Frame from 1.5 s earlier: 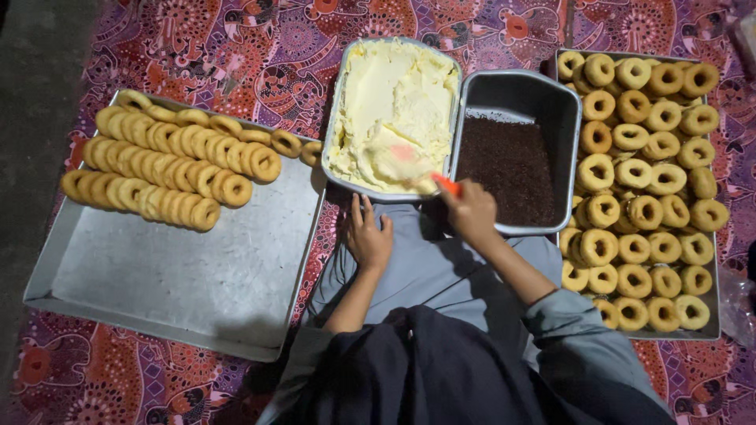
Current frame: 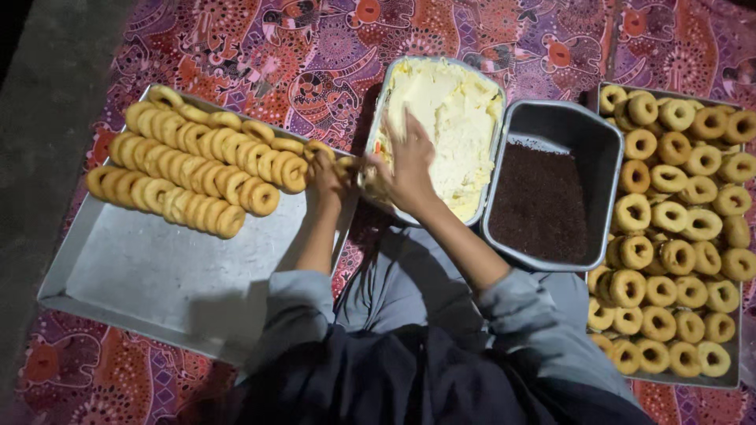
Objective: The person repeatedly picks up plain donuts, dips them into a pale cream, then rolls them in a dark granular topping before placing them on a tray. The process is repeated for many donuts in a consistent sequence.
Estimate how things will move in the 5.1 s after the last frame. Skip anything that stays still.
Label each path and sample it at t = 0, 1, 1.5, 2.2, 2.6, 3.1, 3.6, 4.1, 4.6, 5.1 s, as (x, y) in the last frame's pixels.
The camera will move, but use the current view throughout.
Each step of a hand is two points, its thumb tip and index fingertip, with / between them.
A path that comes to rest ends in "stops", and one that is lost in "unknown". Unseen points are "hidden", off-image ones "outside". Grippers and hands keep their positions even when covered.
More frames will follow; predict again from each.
ring donut: (345, 168) (405, 204) (415, 188) (466, 231) (576, 233) (562, 218) (682, 298) (656, 289) stops
ring donut: (318, 152) (389, 232) (397, 224) (455, 240) (550, 232) (575, 231) (685, 309) hidden hidden hidden
ring donut: (262, 198) (262, 198) (262, 198) (262, 198) (262, 198) (262, 198) (262, 198) (260, 204) (318, 189) (420, 231)
ring donut: hidden hidden hidden hidden hidden hidden hidden hidden (302, 185) (383, 230)
left hand: (343, 169)/(333, 158) (360, 215)/(384, 205) (369, 214)/(387, 203) (429, 224)/(441, 212) (525, 230)/(523, 226) (528, 216)/(540, 209) (462, 246)/(461, 232) (270, 205)/(257, 198) (316, 195)/(295, 192) (365, 230)/(381, 221)
right hand: (372, 163)/(386, 123) (413, 216)/(409, 203) (417, 210)/(415, 199) (467, 245)/(467, 232) (581, 235)/(578, 228) (570, 226)/(594, 209) (673, 298)/(670, 297) (659, 300)/(691, 319) (546, 255)/(563, 247) (414, 251)/(422, 228)

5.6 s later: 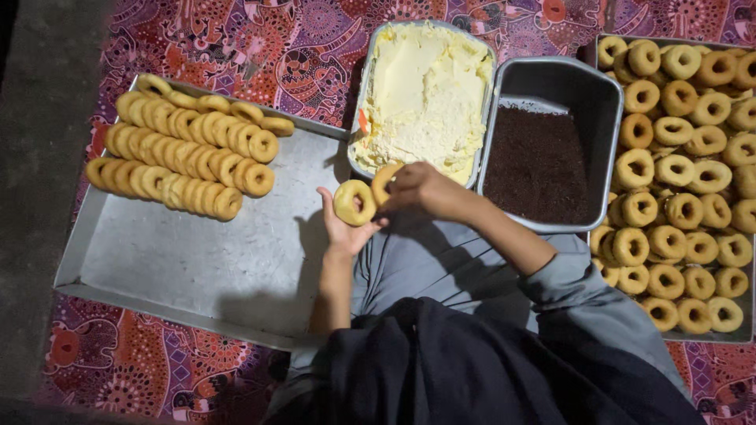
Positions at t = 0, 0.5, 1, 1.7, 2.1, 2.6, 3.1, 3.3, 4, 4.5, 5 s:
ring donut: (387, 184) (416, 133) (381, 171) (425, 181) (548, 178) (536, 160) (706, 237) (713, 252) (693, 237) stops
ring donut: (354, 202) (363, 196) (367, 195) (413, 194) (523, 143) (528, 171) (669, 234) (695, 254) hidden hidden hidden
ring donut: (256, 179) (256, 179) (256, 179) (256, 179) (256, 179) (256, 179) (256, 179) (256, 179) (260, 178) (410, 194) (378, 171)
browned ring donut: hidden hidden hidden hidden hidden hidden hidden hidden (233, 168) (368, 218) (366, 200)
left hand: (328, 190)/(367, 188) (337, 187)/(367, 184) (347, 187)/(369, 174) (401, 189)/(412, 173) (516, 154)/(512, 149) (504, 165)/(516, 158) (496, 186)/(499, 174) (427, 216)/(427, 207) (270, 182)/(239, 177) (359, 212)/(359, 206) (335, 189)/(365, 185)
right hand: (407, 205)/(391, 197) (408, 165)/(400, 148) (396, 176)/(396, 162) (444, 189)/(446, 173) (558, 186)/(557, 174) (561, 173)/(573, 153) (694, 244)/(689, 234) (729, 248)/(714, 246) (624, 220)/(639, 217) (403, 216)/(406, 197) (392, 182)/(386, 171)

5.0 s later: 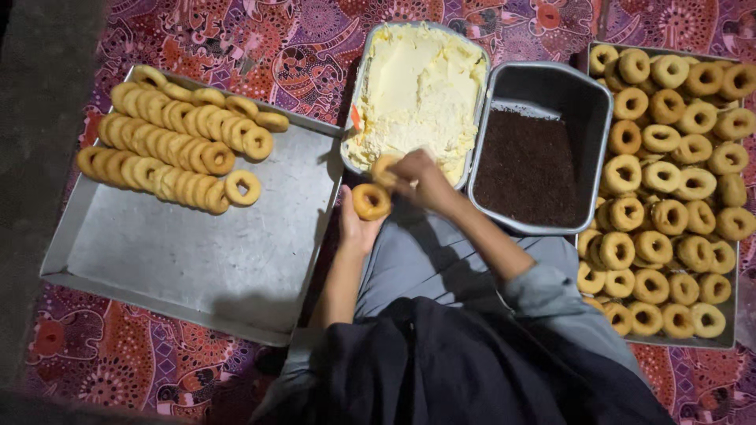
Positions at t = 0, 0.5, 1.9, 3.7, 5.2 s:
ring donut: (386, 171) (379, 170) (557, 184) hidden hidden
browned ring donut: (371, 201) (375, 199) (515, 174) hidden hidden
ring donut: (242, 188) (242, 188) (242, 188) (212, 181) (358, 176)
ring donut: (216, 197) (216, 197) (216, 197) (198, 191) (354, 195)
left hand: (341, 189)/(371, 186) (357, 188)/(374, 178) (511, 179)/(507, 178) (220, 179)/(199, 184) (338, 182)/(358, 172)
right hand: (399, 182)/(393, 171) (399, 184)/(397, 178) (567, 187)/(560, 177) (713, 245)/(747, 246) (380, 180)/(375, 171)

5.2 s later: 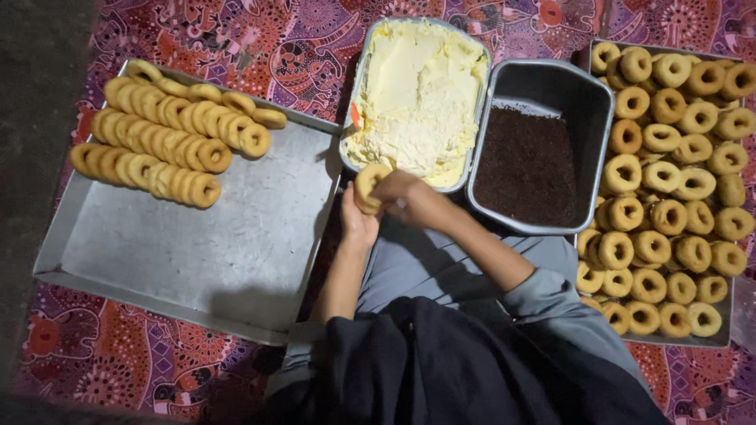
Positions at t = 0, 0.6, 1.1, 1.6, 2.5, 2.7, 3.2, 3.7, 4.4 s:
ring donut: (373, 183) (420, 133) (392, 170) (520, 183) (547, 185) (591, 252) (610, 286) stops
ring donut: (366, 201) (377, 189) (379, 195) (489, 194) (559, 199) (605, 264) hidden hidden hidden
ring donut: hidden hidden hidden hidden hidden hidden hidden (194, 187) (261, 190)
ring donut: hidden hidden hidden hidden hidden hidden hidden (180, 187) (244, 185)
ring donut: (203, 190) (203, 190) (203, 190) (203, 190) (203, 190) (203, 190) (203, 190) (203, 188) (294, 186)
left hand: (348, 186)/(368, 176) (353, 187)/(371, 174) (351, 183)/(372, 170) (462, 187)/(469, 184) (512, 184)/(518, 186) (493, 195)/(481, 178) (248, 237)/(236, 233) (212, 186)/(191, 185) (260, 189)/(209, 188)
right hand: (393, 186)/(389, 178) (397, 177)/(400, 169) (404, 188)/(396, 174) (507, 190)/(510, 184) (559, 198)/(568, 185) (592, 255)/(592, 247) (613, 281)/(624, 286) (577, 229)/(607, 229) (424, 247)/(426, 232)

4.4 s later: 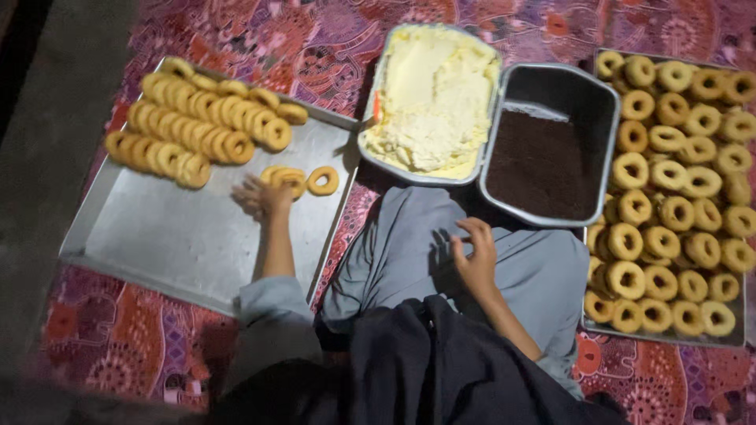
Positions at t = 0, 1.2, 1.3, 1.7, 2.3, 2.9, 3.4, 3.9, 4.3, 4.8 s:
ring donut: (291, 183) (493, 218) (474, 204) (445, 123) (399, 169) (417, 167) (517, 161) (587, 183) (580, 166) (692, 293)
ring donut: (275, 177) (411, 228) (398, 214) (382, 193) (382, 192) (394, 191) (447, 190) (518, 181) (538, 182) (653, 304)
left hand: (290, 182)/(242, 178) (413, 231)/(417, 218) (394, 216)/(403, 206) (361, 193)/(380, 180) (367, 179)/(386, 170) (376, 180)/(393, 169) (431, 186)/(443, 181) (515, 184)/(512, 185) (516, 174)/(531, 169) (481, 180)/(478, 163)
right hand: (455, 236)/(458, 222) (500, 214)/(479, 197) (462, 217)/(460, 199) (427, 162)/(422, 150) (416, 174)/(410, 161) (427, 188)/(423, 172) (504, 177)/(509, 168) (575, 193)/(571, 180) (575, 183)/(594, 167) (664, 300)/(662, 292)

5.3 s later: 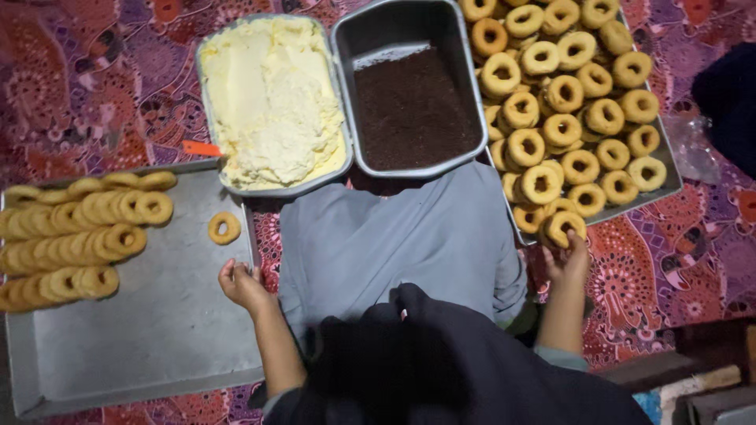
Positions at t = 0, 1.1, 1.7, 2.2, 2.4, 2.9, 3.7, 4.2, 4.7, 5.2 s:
ring donut: (565, 228) (534, 221) stops
ring donut: (224, 228) (164, 201) (278, 213) (267, 141) (240, 198) (265, 137) (417, 130) (405, 116) (548, 139) (560, 167)
ring donut: hidden (134, 202) (262, 230) (265, 219) (268, 217) (274, 201) (386, 134) (399, 128) (543, 149) hidden
left hand: (239, 265)/(231, 260) (172, 204)/(150, 197) (250, 235)/(245, 227) (235, 219)/(264, 205) (239, 214)/(260, 196) (249, 212)/(266, 194) (384, 146)/(379, 140) (386, 128)/(399, 119) (367, 143)/(362, 132) (202, 276)/(197, 274)
right hand: (576, 227)/(570, 219) (533, 173)/(544, 160) (279, 224)/(284, 211) (268, 176)/(258, 169) (263, 201)/(248, 195) (267, 182)/(259, 176) (425, 134)/(424, 127) (417, 129)/(412, 114) (552, 150)/(550, 146) (552, 153)/(562, 166)

